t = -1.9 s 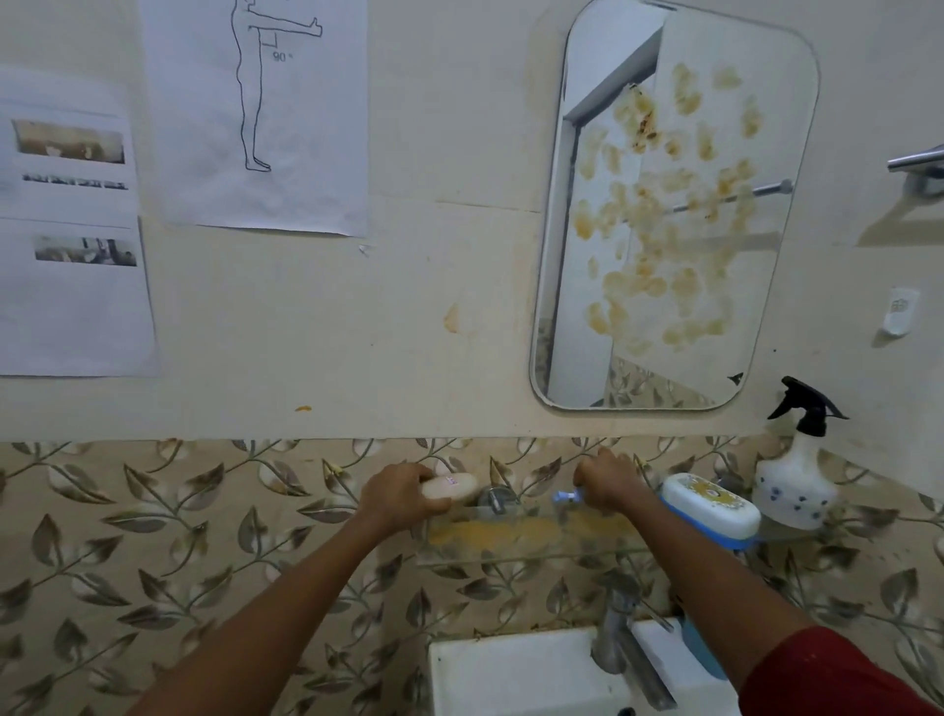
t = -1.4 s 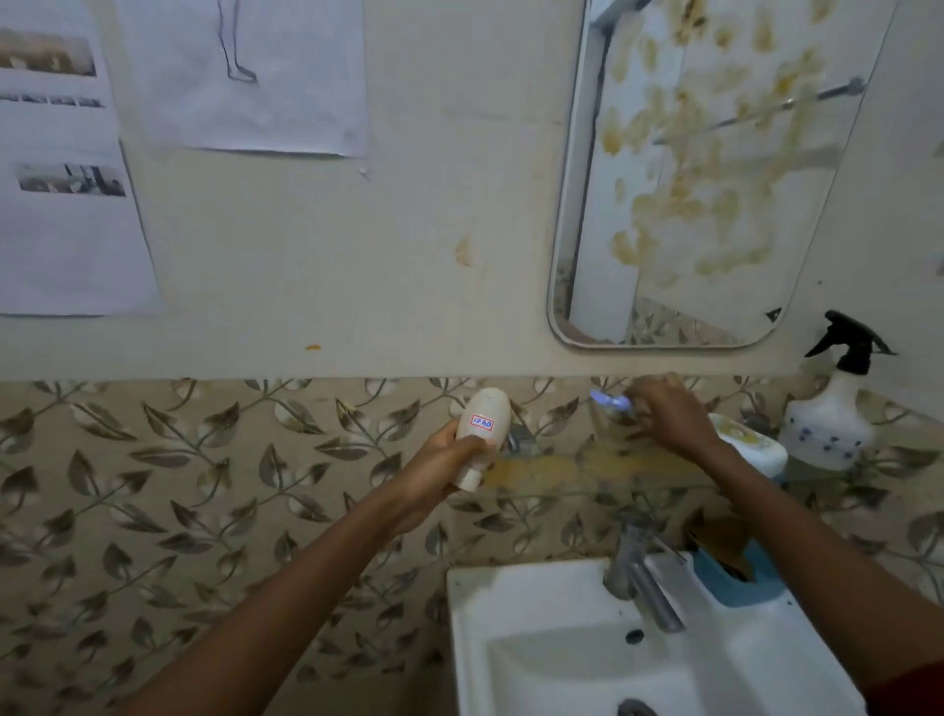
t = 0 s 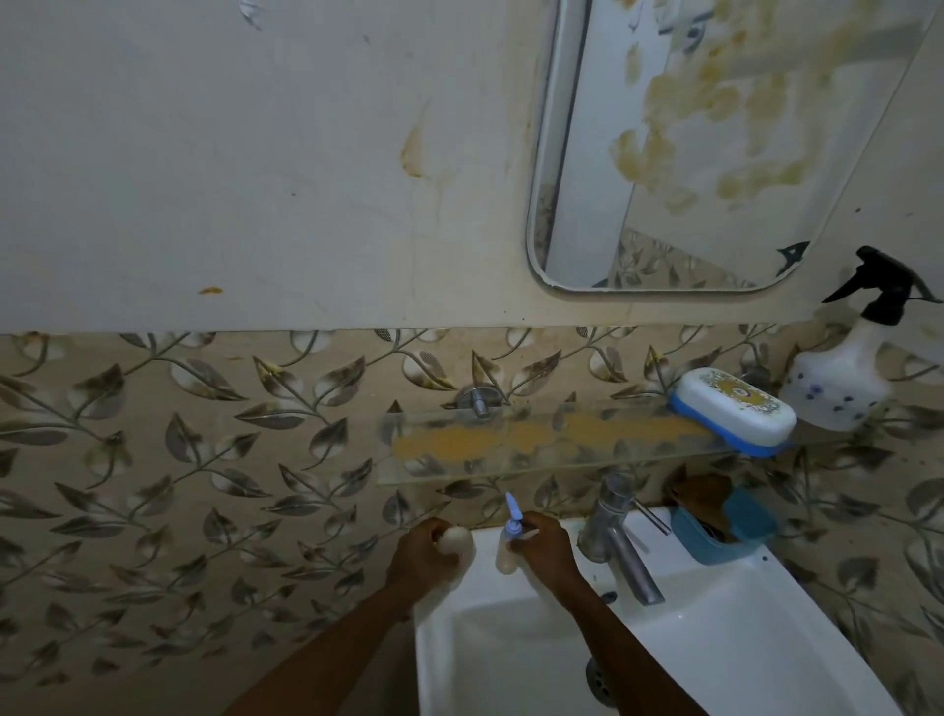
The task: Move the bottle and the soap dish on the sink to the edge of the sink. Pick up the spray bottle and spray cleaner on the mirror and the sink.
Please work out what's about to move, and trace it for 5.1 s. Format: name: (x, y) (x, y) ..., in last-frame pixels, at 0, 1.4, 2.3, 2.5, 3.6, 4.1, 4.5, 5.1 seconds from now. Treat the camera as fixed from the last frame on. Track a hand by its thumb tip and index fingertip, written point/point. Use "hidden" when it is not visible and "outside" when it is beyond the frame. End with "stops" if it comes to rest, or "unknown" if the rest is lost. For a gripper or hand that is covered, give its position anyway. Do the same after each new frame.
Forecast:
small cream lotion bottle: (454, 549) (456, 556) (456, 561) (455, 562) (447, 561) (424, 588) hidden hidden
white and blue soap dish: (733, 410) (733, 410) (719, 465) (618, 583) (546, 564) (544, 589) hidden hidden
left hand: (457, 560)/(455, 535) (465, 534)/(458, 527) (457, 508)/(459, 503) (451, 508)/(456, 502) (453, 523)/(469, 509) (574, 407)/(590, 422) (592, 307)/(615, 318) (549, 110)/(571, 38)
right hand: (514, 544)/(508, 531) (612, 501)/(598, 497) (703, 480)/(753, 440) (610, 592)/(650, 554) (555, 559)/(578, 547) (833, 409)/(822, 421) (857, 308)/(892, 308) (869, 254)/(859, 251)

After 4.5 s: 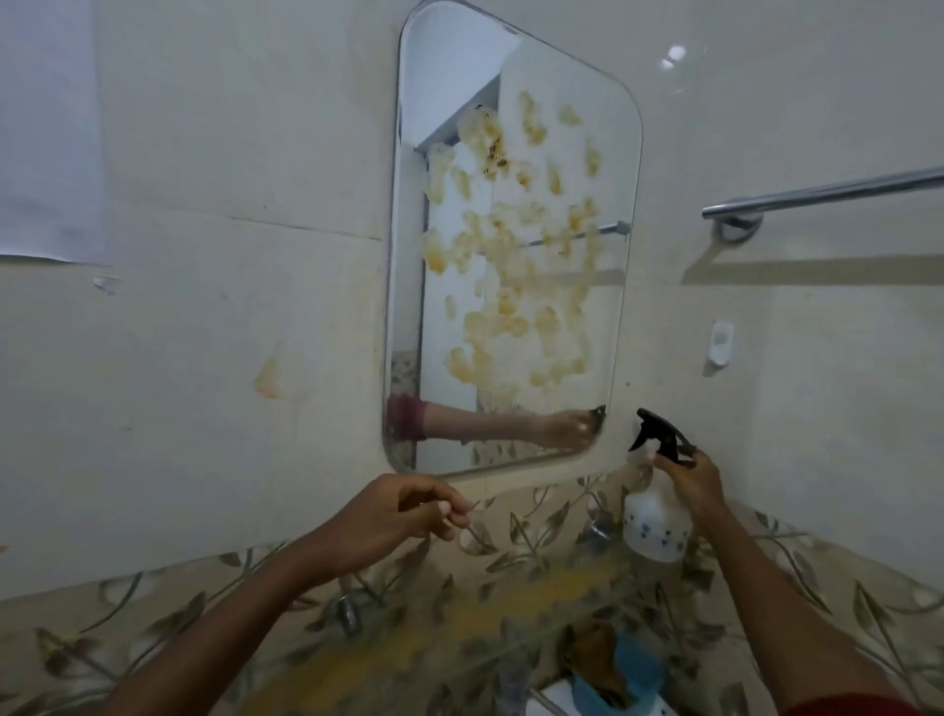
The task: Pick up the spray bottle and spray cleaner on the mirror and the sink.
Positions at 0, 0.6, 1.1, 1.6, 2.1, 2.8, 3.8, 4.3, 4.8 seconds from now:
white spray bottle with black trigger: (658, 506) (655, 500) (640, 321) (695, 334) (685, 376) (730, 439) (707, 525) (723, 559) (740, 452)
left hand: (446, 500)/(468, 508) (386, 354)/(397, 310) (358, 333)/(398, 281) (360, 328)/(387, 290) (361, 321)/(381, 285) (361, 324)/(372, 289) stops
right hand: (649, 455)/(671, 450) (642, 415)/(637, 412) (614, 187)/(607, 198) (675, 187)/(665, 205) (636, 237)/(625, 261) (666, 306)/(658, 326) (625, 397)/(617, 419) (650, 431)/(638, 452) (705, 330)/(691, 342)

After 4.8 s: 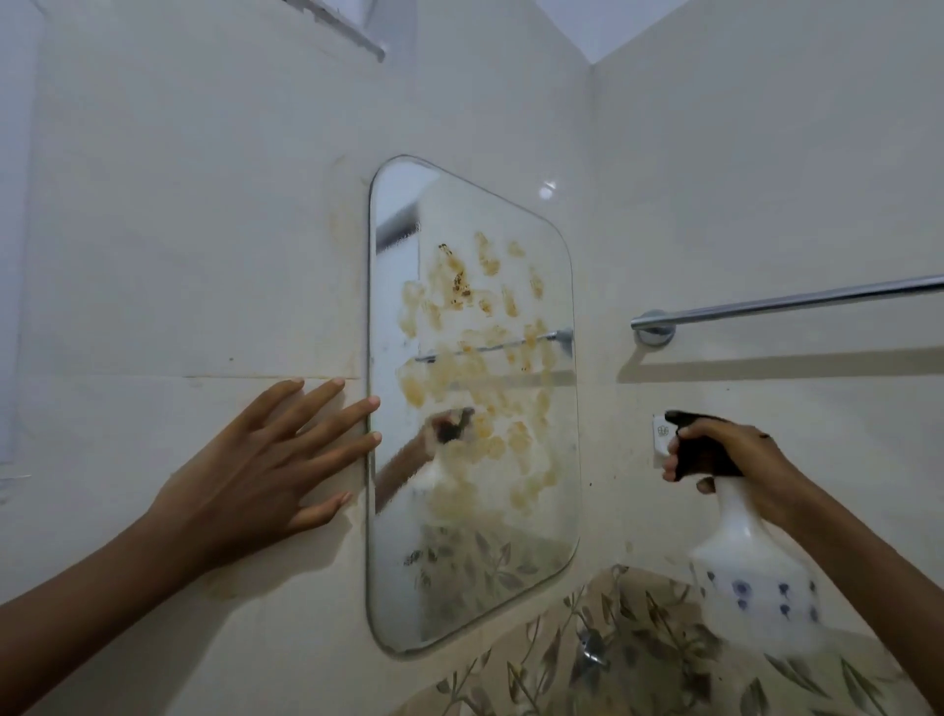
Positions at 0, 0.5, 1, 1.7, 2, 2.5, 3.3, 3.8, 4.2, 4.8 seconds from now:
white spray bottle with black trigger: (748, 558) (663, 404) (736, 690) outside outside outside outside outside outside outside
left hand: (339, 483)/(351, 428) (346, 476)/(355, 424) (337, 484)/(358, 446) outside outside outside outside outside outside outside
right hand: (681, 438)/(671, 450) (646, 291)/(642, 297) (572, 511)/(558, 538) outside outside outside (711, 673)/(684, 660) (663, 676)/(648, 681) outside outside

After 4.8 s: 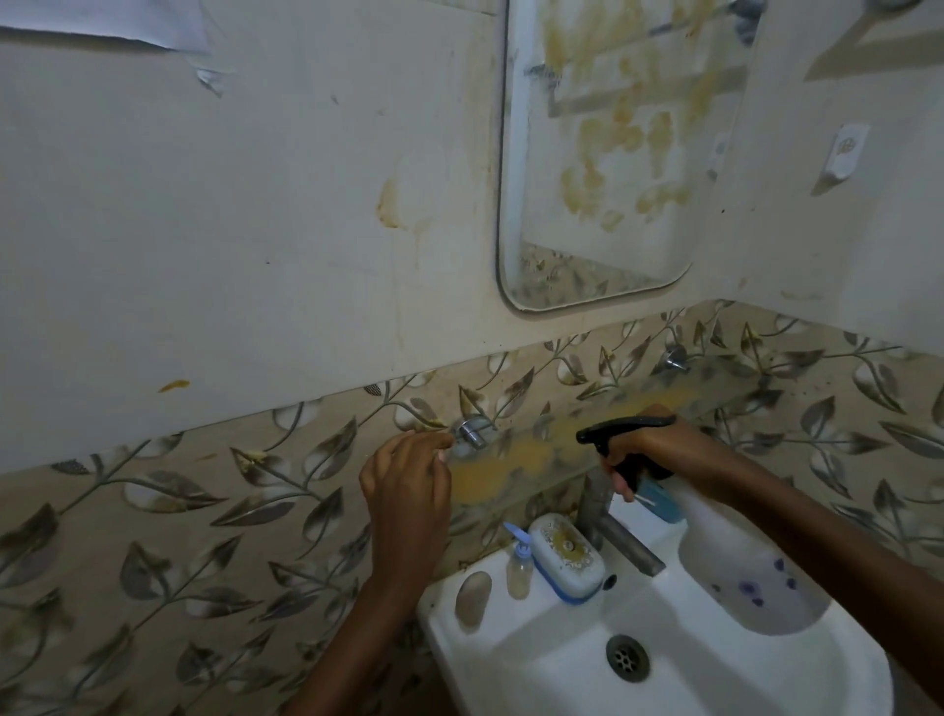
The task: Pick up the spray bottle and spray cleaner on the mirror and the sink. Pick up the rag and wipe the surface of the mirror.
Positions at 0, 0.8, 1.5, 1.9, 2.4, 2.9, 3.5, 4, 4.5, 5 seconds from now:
white spray bottle with black trigger: (735, 549) (669, 522) (644, 505) stops
brown rag: (658, 462) (658, 462) (658, 462) (658, 462) (666, 454) (666, 460) (741, 477) (679, 420) (554, 393) (589, 315)
left hand: (436, 456)/(451, 440) (447, 465)/(453, 440) (450, 461)/(451, 440) (456, 458)/(451, 442) (450, 457)/(453, 443) (452, 459)/(455, 445) (458, 459)/(456, 444) (457, 463)/(463, 445) (513, 346)/(526, 342) (544, 235)/(571, 243)
right hand: (604, 454)/(599, 471) (653, 485)/(648, 465) (645, 492)/(639, 473) (696, 455)/(690, 470) (654, 469)/(659, 464) (681, 449)/(674, 463) (777, 463)/(762, 463) (706, 368)/(703, 359) (594, 327)/(582, 335) (641, 253)/(639, 259)

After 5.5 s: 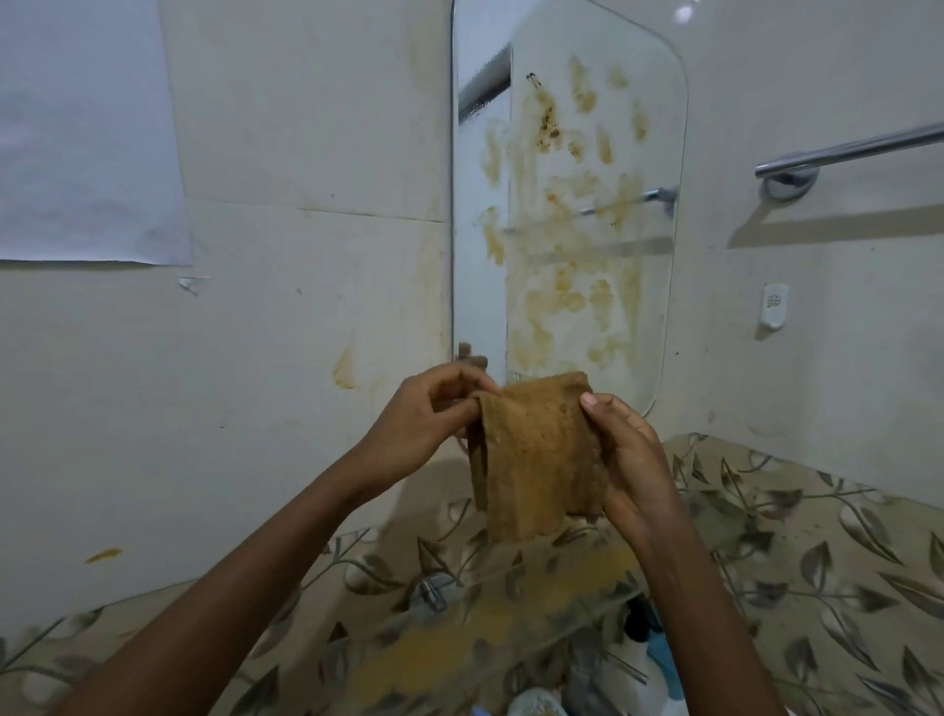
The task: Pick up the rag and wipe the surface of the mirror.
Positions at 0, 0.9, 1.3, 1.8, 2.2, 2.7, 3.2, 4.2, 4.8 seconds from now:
brown rag: (537, 455) hidden hidden (661, 375) (509, 347) (595, 337) (660, 329) (475, 289) (590, 244)
left hand: (485, 398)/(503, 395) (448, 187)/(459, 166) (439, 185)/(443, 152) (440, 190)/(444, 155) (438, 186)/(444, 155) (437, 184)/(441, 152) (433, 181)/(441, 154) (411, 169)/(445, 144) unknown

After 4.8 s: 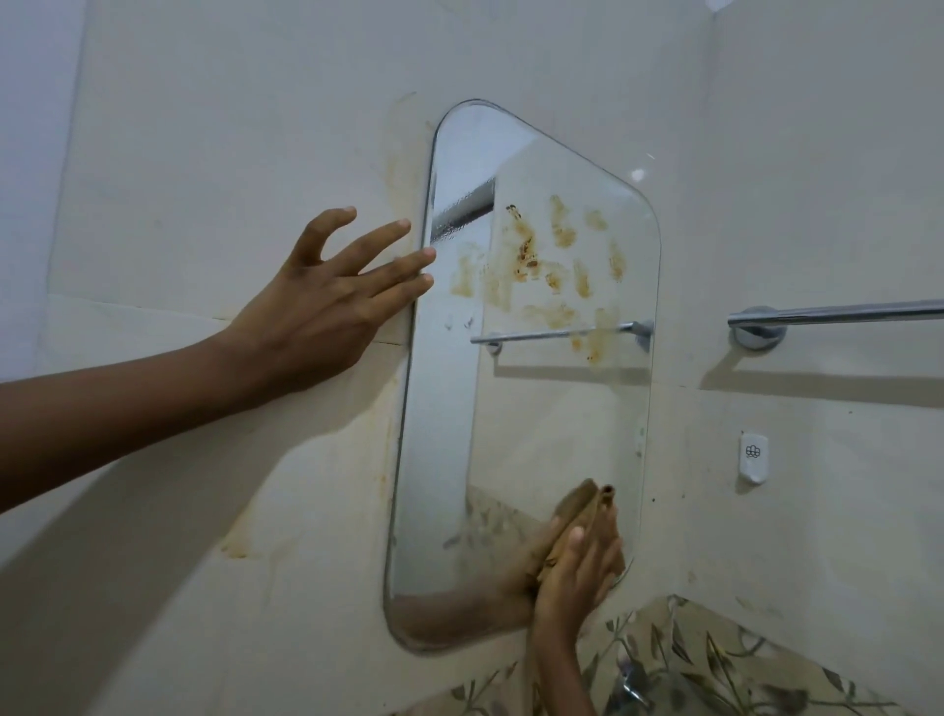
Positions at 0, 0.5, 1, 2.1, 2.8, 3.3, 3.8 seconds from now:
brown rag: (566, 382) (638, 356) (485, 233) (466, 168) (550, 168) (638, 235) (641, 281)

